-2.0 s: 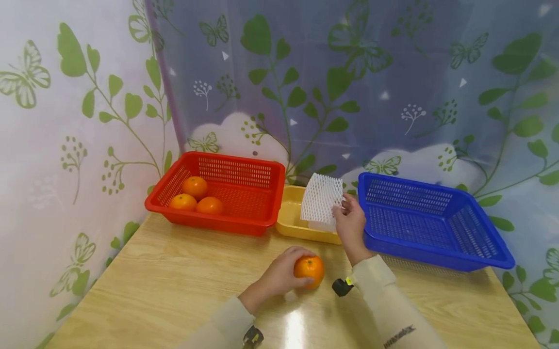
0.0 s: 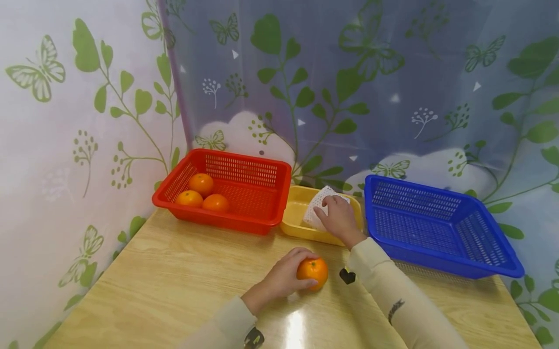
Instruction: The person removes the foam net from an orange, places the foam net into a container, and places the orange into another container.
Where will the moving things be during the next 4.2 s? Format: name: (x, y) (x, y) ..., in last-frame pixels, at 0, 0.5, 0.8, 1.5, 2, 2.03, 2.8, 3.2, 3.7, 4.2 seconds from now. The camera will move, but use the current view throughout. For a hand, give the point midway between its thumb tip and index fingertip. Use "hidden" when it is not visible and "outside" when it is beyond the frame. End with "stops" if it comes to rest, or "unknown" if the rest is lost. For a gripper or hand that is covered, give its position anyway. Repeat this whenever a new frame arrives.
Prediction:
orange: (313, 272) (311, 273) (307, 272) (274, 257) (254, 224) (253, 222) (240, 195) (241, 200) (242, 209) (243, 210)
left hand: (316, 265) (315, 266) (310, 265) (279, 247) (259, 218) (258, 216) (247, 191) (247, 196) (248, 203) (249, 204)
right hand: (318, 206) (298, 199) (283, 199) (279, 204) stops

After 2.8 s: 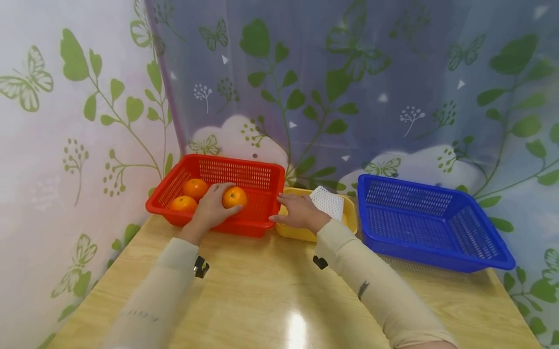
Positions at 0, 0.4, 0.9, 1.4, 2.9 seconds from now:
orange: (234, 199) (236, 204) (237, 212) stops
left hand: (241, 195) (242, 199) (243, 207) stops

